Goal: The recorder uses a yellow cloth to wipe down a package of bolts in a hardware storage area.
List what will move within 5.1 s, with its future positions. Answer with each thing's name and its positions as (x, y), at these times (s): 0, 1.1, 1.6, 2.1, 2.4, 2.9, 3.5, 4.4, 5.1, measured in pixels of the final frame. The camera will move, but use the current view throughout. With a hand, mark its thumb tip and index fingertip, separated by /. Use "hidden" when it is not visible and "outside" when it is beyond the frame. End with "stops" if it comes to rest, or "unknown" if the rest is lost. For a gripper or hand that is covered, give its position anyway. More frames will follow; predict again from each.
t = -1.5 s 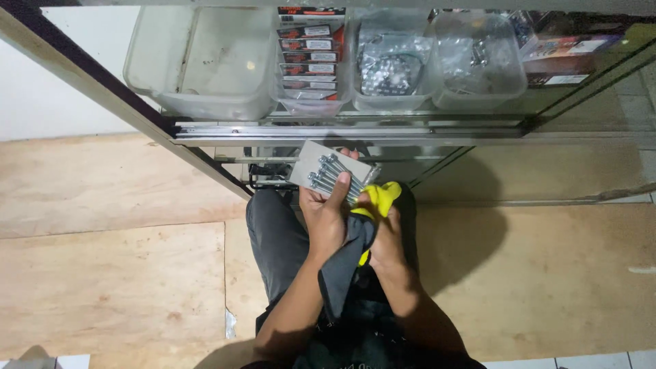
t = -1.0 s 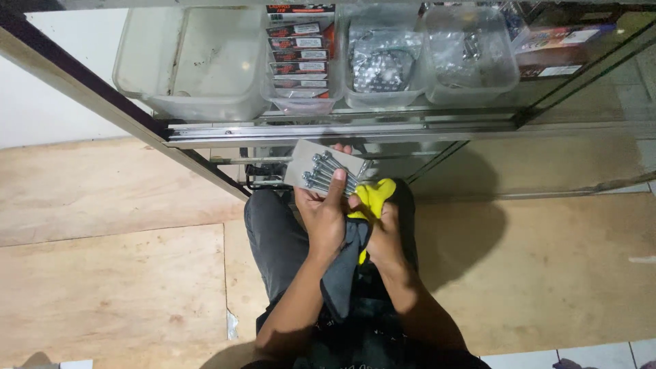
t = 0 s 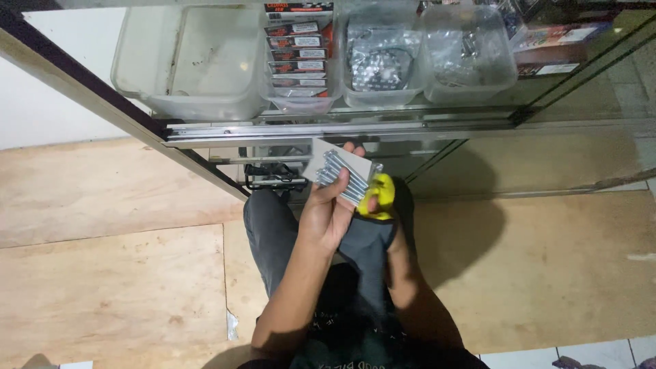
packet of silver bolts on white card: (341, 173) (327, 174) (333, 188) (328, 177) (332, 184) (345, 181) (345, 191) (341, 179) (354, 189)
yellow and grey cloth: (376, 207) (386, 211) (375, 208) (389, 207) (379, 207) (389, 205) (390, 198) (393, 202) (423, 209)
left hand: (346, 173)/(348, 145) (330, 175)/(324, 149) (356, 191)/(340, 168) (339, 179)/(331, 153) (357, 184)/(350, 165) (355, 186)/(350, 161) (367, 195)/(357, 183) (361, 188)/(353, 163) (373, 204)/(372, 178)
right hand: (360, 195)/(370, 195) (378, 206)/(378, 193) (360, 196)/(364, 199) (369, 191)/(374, 179) (367, 191)/(373, 181) (375, 191)/(382, 179) (377, 187)/(376, 171) (388, 190)/(394, 181) (423, 203)/(438, 170)

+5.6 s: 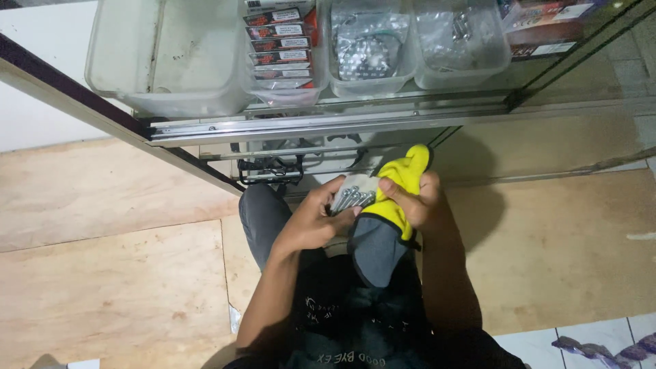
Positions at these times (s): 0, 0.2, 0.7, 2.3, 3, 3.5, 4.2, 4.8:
yellow and grey cloth: (394, 203) (403, 203) (388, 213) (404, 198) (401, 185) (381, 204) (387, 207) (390, 206)
left hand: (356, 213)/(364, 193) (354, 220)/(363, 203) (352, 220)/(361, 204) (351, 206)/(350, 203) (351, 201)/(360, 197) (347, 210)/(362, 196) (358, 217)/(370, 188) (353, 199)/(354, 187)
right hand: (374, 177)/(384, 188) (391, 180)/(399, 182) (370, 201)/(399, 218) (385, 184)/(400, 177) (381, 172)/(393, 169) (363, 183)/(369, 194) (365, 190)/(381, 202) (378, 195)/(386, 206)

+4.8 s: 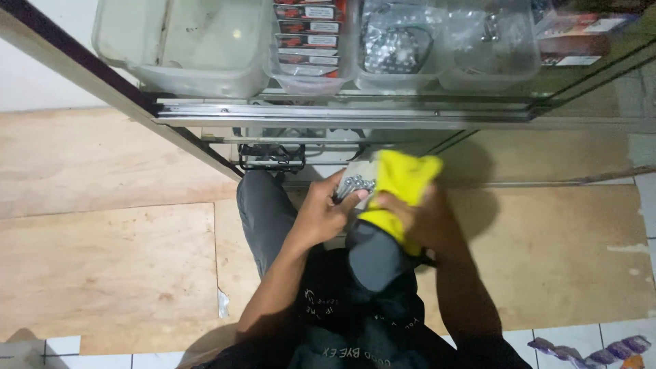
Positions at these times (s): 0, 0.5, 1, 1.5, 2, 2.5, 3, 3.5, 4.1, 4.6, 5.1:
packet of silver bolts on white card: (357, 182) (347, 184) (357, 183) (352, 191) (354, 185) (361, 190) (346, 202) (345, 199) (349, 195) (353, 184) (341, 156)
yellow and grey cloth: (396, 203) (436, 188) (394, 191) (376, 198) (436, 179) (401, 186) (372, 213) (373, 212) (377, 196) (387, 188) (356, 220)
left hand: (361, 194)/(363, 182) (350, 195)/(352, 187) (366, 196)/(370, 183) (362, 202)/(370, 189) (353, 196)/(357, 189) (358, 206)/(364, 202) (359, 208)/(362, 206) (357, 197)/(363, 191) (358, 200)/(365, 183) (361, 196)/(365, 179) (344, 162)/(342, 146)
right hand: (384, 191)/(390, 203) (415, 172)/(433, 171) (379, 175)/(390, 177) (345, 186)/(362, 193) (406, 172)/(426, 153) (392, 163)/(407, 159) (369, 221)/(380, 220) (373, 226)/(386, 221) (396, 219)/(402, 215) (400, 208)/(408, 205) (366, 243)/(367, 238)

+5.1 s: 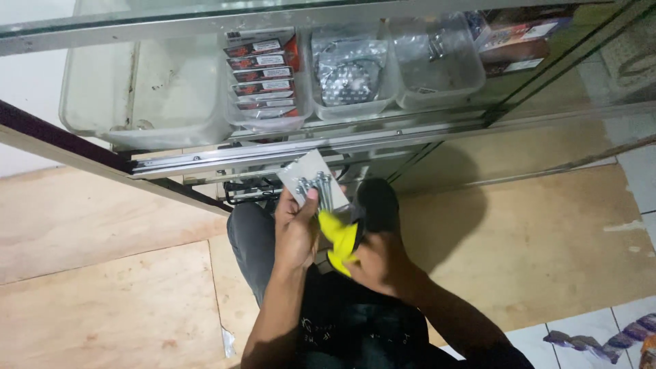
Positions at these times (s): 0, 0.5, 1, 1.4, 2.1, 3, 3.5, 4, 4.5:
packet of silver bolts on white card: (315, 184) (317, 181) (329, 180) (326, 175) (335, 172) (331, 173) (329, 173) (331, 169) (334, 163)
yellow and grey cloth: (343, 241) (340, 243) (366, 228) (363, 235) (356, 220) (380, 209) (371, 218) (391, 204) (358, 228)
left hand: (317, 191)/(314, 174) (306, 181)/(316, 162) (316, 184)/(325, 164) (314, 177)/(330, 158) (298, 160)/(339, 161) (310, 171)/(330, 162) (309, 170)/(328, 158) (315, 177)/(332, 159) (322, 169)/(339, 152)
right hand: (355, 262)/(357, 257) (345, 256)/(354, 260) (369, 248)/(372, 241) (371, 250)/(363, 239) (360, 236)/(377, 232) (382, 229)/(377, 223) (373, 234)/(392, 234) (378, 229)/(377, 195) (361, 242)/(368, 242)

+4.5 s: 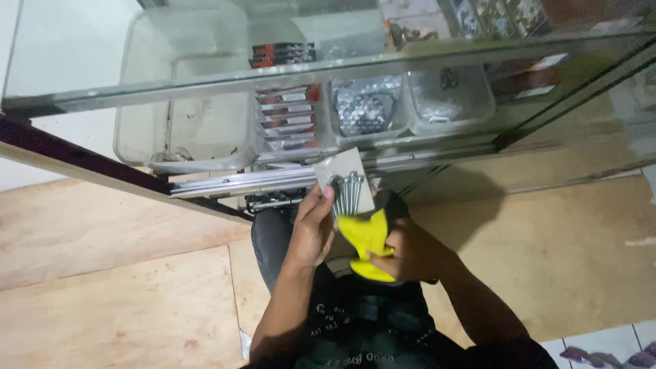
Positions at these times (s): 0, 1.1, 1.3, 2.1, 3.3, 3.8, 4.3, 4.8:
packet of silver bolts on white card: (344, 184) (342, 194) (338, 188) (362, 190) (327, 198) stops
yellow and grey cloth: (369, 243) (399, 209) (411, 212) (382, 219) (376, 219) (379, 204) (359, 208) (360, 210)
left hand: (334, 191)/(349, 172) (344, 201)/(344, 176) (351, 202)/(348, 181) (357, 212)/(330, 180) (321, 191)/(339, 173) (322, 191)/(345, 178) (291, 189)/(344, 173) (286, 189)/(343, 173)
right hand: (373, 257)/(379, 256) (399, 225)/(392, 204) (399, 220)/(404, 190) (368, 205)/(381, 196) (368, 239)/(379, 235) (376, 233)/(388, 233) (349, 240)/(374, 242) (346, 238)/(364, 240)

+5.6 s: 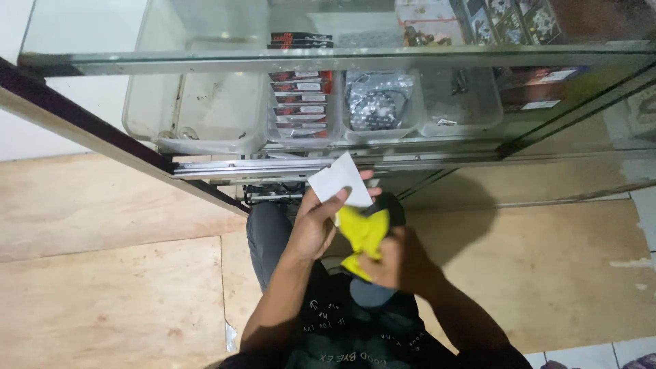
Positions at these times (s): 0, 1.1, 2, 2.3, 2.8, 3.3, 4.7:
packet of silver bolts on white card: (341, 184) (347, 179) (344, 185) (347, 181) (344, 188) (339, 186) (366, 199)
yellow and grey cloth: (363, 240) (354, 235) (371, 226) (379, 222) (387, 212) (376, 216) (401, 225)
left hand: (343, 192)/(352, 168) (352, 184)/(358, 165) (353, 188)/(357, 176) (357, 183)/(360, 170) (354, 197)/(346, 183) (341, 196)/(340, 177) (357, 213)/(372, 171)
right hand: (358, 256)/(366, 251) (336, 241)/(349, 259) (357, 235)/(372, 257) (366, 234)/(383, 252) (378, 229)/(395, 246) (362, 238)/(379, 252) (386, 218)/(394, 214)

